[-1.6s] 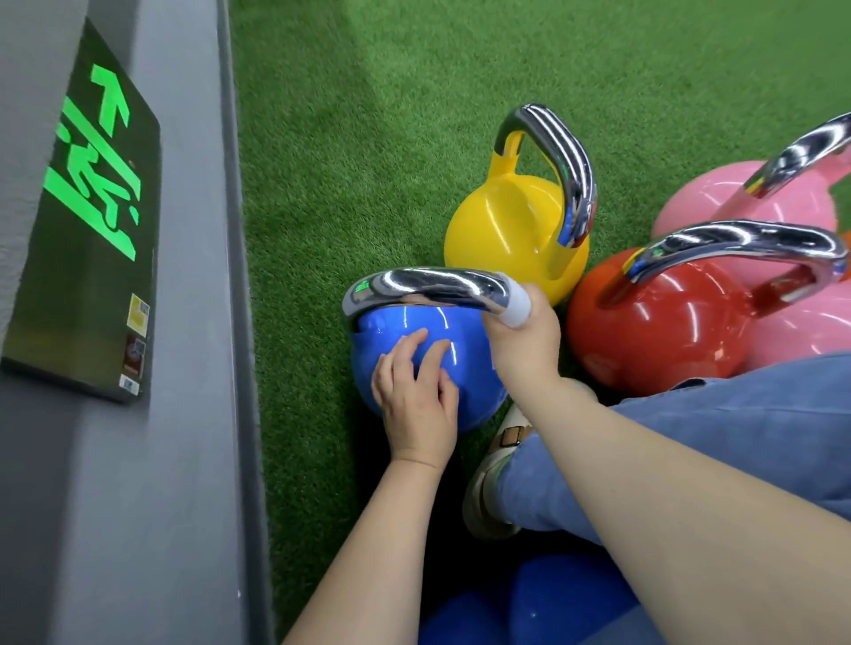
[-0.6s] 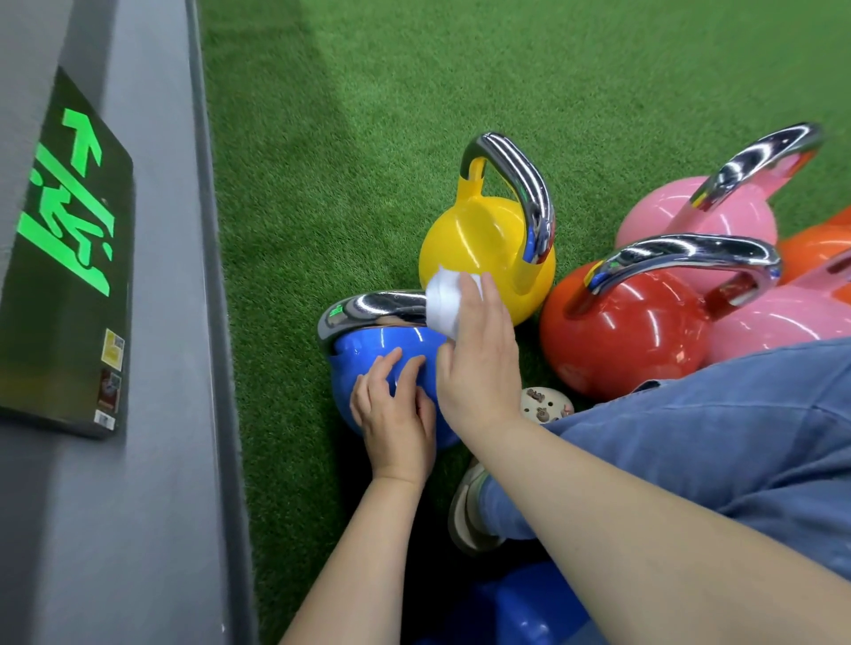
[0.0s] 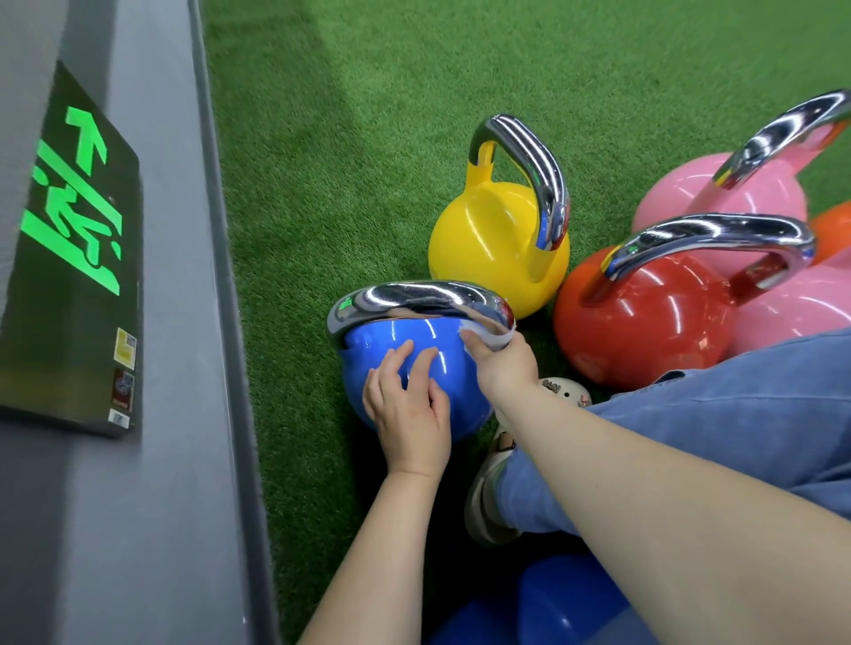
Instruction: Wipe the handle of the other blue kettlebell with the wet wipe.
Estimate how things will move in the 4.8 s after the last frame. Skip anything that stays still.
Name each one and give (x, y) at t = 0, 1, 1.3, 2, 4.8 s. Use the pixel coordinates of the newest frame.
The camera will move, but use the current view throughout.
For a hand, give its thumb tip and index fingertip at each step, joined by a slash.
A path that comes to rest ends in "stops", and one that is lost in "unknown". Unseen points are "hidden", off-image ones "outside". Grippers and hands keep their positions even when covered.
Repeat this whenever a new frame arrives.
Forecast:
left hand: (427, 381)/(430, 350) (426, 381)/(429, 347) (426, 380)/(429, 348) (427, 380)/(428, 348) (509, 317)/(488, 327)
right hand: (462, 324)/(479, 328) (482, 342)/(481, 348) (501, 351)/(499, 357) (459, 343)/(473, 322) unknown

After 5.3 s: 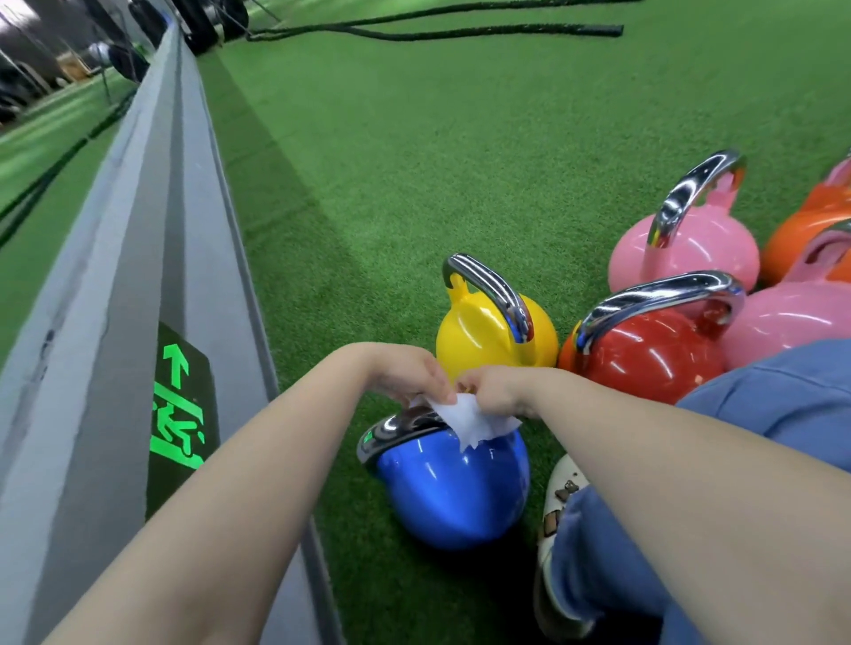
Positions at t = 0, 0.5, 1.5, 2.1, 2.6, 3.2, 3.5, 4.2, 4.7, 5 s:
white wet wipe: (471, 419) (488, 422) (432, 428) (447, 428) (394, 446) (398, 441) (393, 429) (379, 455) (378, 447) (394, 419)
left hand: (451, 401)/(445, 410) (489, 406)/(455, 418) (455, 396)/(447, 419) (459, 400)/(443, 420) (404, 412)/(409, 439) (403, 411)/(409, 432) (364, 395)/(394, 421) (353, 443)/(393, 441) (355, 458)/(392, 458) (358, 419)/(383, 439)
right hand: (484, 407)/(459, 413) (499, 412)/(489, 419) (441, 437)/(438, 416) (449, 382)/(442, 402) (415, 398)/(397, 419) (416, 397)/(400, 418) (406, 404)/(389, 417) (411, 386)/(399, 407) (420, 360)/(403, 378) (426, 358)/(415, 378)

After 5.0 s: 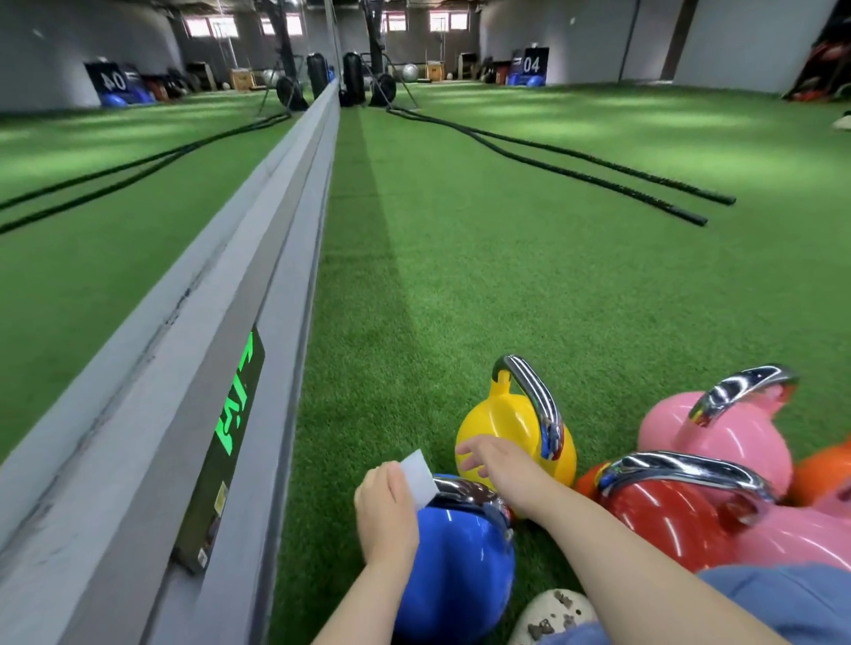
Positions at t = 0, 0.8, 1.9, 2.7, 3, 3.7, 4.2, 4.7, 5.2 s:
white wet wipe: (416, 479) (387, 526) (424, 495) (466, 494) (499, 517) (517, 524) (492, 554) (497, 523) (483, 510)
left hand: (385, 465)/(400, 494) (392, 527)/(384, 527) (484, 501)/(486, 499) (451, 510)/(459, 474) (467, 533)/(486, 513) (509, 492)/(499, 507) (514, 533)/(502, 513) (516, 515)/(492, 517) (507, 458)/(484, 468)
right hand: (468, 436)/(451, 450) (482, 447)/(460, 453) (500, 456)/(483, 452) (469, 504)/(478, 490) (492, 525)/(498, 517) (505, 531)/(533, 521) (491, 550)/(496, 540) (489, 523)/(480, 515) (493, 470)/(491, 454)

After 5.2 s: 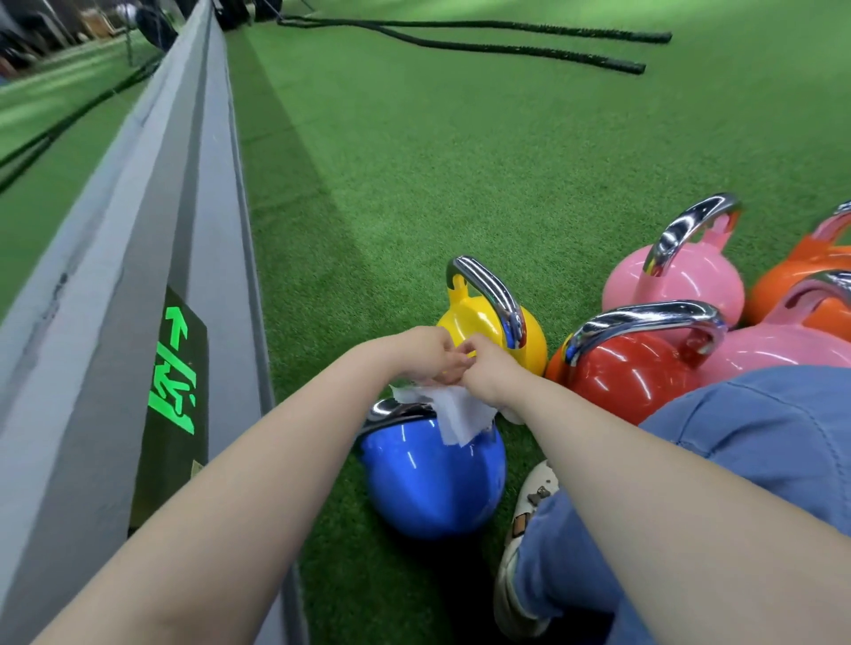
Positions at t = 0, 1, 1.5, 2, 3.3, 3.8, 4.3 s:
white wet wipe: (456, 411) (363, 414) (360, 455) (402, 427) outside hidden hidden
left hand: (467, 356)/(447, 372) (359, 385)/(382, 409) (342, 452)/(369, 455) (391, 425)/(407, 418) outside unknown
right hand: (458, 372)/(453, 357) (486, 379)/(473, 367) (488, 381)/(473, 368) (478, 365)/(463, 366) outside unknown

